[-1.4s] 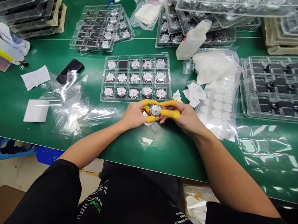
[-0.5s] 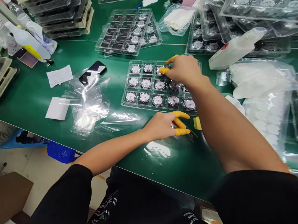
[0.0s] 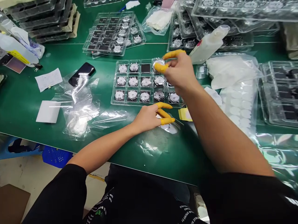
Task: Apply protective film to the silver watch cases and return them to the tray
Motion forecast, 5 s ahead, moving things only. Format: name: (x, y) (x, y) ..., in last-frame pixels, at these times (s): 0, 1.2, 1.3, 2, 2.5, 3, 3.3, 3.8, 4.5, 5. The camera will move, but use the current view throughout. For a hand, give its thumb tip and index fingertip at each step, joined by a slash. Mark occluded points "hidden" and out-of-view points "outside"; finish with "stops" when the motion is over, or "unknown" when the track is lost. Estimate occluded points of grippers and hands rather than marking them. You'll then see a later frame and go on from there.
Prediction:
silver watch case: (159, 65) (168, 114) (166, 114) (168, 115) (168, 113) (174, 118) (175, 122) (176, 124) (171, 116) (167, 114)
left hand: (174, 122)/(172, 110) (171, 124)/(170, 108) (171, 124)/(170, 109) (170, 124)/(170, 109) (171, 123)/(170, 107) (175, 125)/(180, 111) (176, 127)/(182, 116) (175, 128)/(182, 118) (174, 126)/(174, 109) (170, 124)/(171, 107)
right hand: (154, 74)/(162, 65) (181, 111)/(180, 109) (176, 112)/(174, 112) (175, 113)/(173, 114) (180, 105)/(178, 105) (184, 116)/(180, 109) (187, 116)/(181, 112) (190, 112)/(187, 111) (201, 99)/(198, 101) (172, 112)/(172, 114)

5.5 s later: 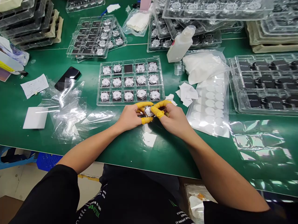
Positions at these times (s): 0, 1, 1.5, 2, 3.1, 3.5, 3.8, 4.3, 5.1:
small yellow film backing sheet: (168, 111) (168, 111) (168, 111) (167, 110) (170, 106) (167, 104) (158, 111) stops
right hand: (152, 110)/(152, 110) (153, 109)/(152, 110) (188, 85)/(193, 84) (170, 113)/(177, 109) (163, 111)/(172, 102) (164, 107)/(166, 101) (163, 112)/(154, 112) (162, 109)/(151, 109) (154, 107)/(147, 112)

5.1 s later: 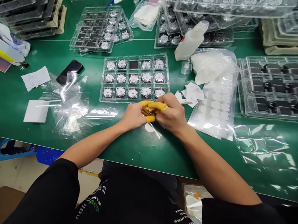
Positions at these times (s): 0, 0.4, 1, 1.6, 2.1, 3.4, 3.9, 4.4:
silver watch case: (151, 111) (152, 110) (150, 111) (151, 108) (151, 108) (154, 110) (155, 110) (154, 93)
small yellow film backing sheet: (161, 110) (162, 111) (162, 111) (163, 111) hidden (183, 111) stops
left hand: (153, 119)/(156, 106) (155, 119)/(156, 105) (154, 118)/(155, 104) (154, 117)/(154, 102) (153, 118)/(154, 104) (155, 119)/(156, 105) (156, 119)/(159, 105) (155, 112)/(152, 104)
right hand: (158, 106)/(151, 111) (165, 109)/(155, 111) (158, 106)/(152, 111) (171, 108)/(160, 110) (165, 112)/(155, 114) unknown

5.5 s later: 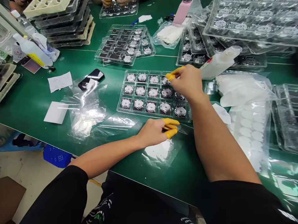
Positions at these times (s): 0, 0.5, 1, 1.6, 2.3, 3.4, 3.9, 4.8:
silver watch case: (167, 80) (173, 75) (180, 129) (174, 129) (171, 127) stops
small crumpled white wipe: (206, 118) (206, 118) (206, 118) (206, 118) hidden (232, 53) (251, 43) hidden
left hand: (174, 131)/(179, 125) (174, 131)/(179, 126) (181, 143)/(180, 123) (179, 141)/(180, 125) (176, 138)/(177, 123) (174, 135)/(176, 120) (174, 136)/(176, 120) (176, 137)/(176, 120)
right hand: (167, 77)/(172, 78) (168, 78)/(176, 74) (176, 135)/(182, 122) (195, 127)/(197, 120) (179, 129)/(178, 130) (234, 41)/(250, 45) (239, 41)/(252, 38) (182, 129)/(180, 128)

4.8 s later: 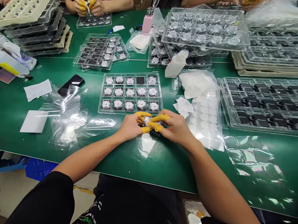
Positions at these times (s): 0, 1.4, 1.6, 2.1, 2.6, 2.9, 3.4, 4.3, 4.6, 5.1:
right hand: (153, 122)/(152, 121) (163, 119)/(161, 116) (164, 119)/(162, 117) (163, 119)/(161, 117) (162, 117)/(163, 117) (149, 121)/(151, 120) (148, 120)/(150, 120) (148, 119)/(151, 119) (165, 107)/(163, 111) (167, 117)/(169, 116)

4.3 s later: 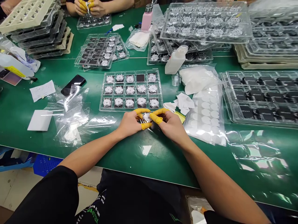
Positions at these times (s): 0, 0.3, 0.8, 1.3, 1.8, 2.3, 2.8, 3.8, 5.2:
silver watch case: (147, 117) (148, 117) (147, 116) (148, 117) (146, 117) (146, 117) (146, 116) (157, 107) (137, 81)
silver watch case: (152, 77) (152, 77) (152, 77) (152, 77) (152, 77) (152, 77) (152, 77) (152, 77) (151, 122)
small yellow film backing sheet: (180, 116) (179, 115) (177, 112) (175, 110) (157, 117) (155, 116) (159, 115) hidden hidden
right hand: (148, 115)/(151, 115) (164, 103)/(162, 107) (167, 113)/(169, 112) (171, 117)/(177, 120) (159, 120)/(163, 123) (155, 119)/(157, 121) (161, 116)/(155, 115) (155, 105)/(161, 101) (146, 124)/(154, 111)

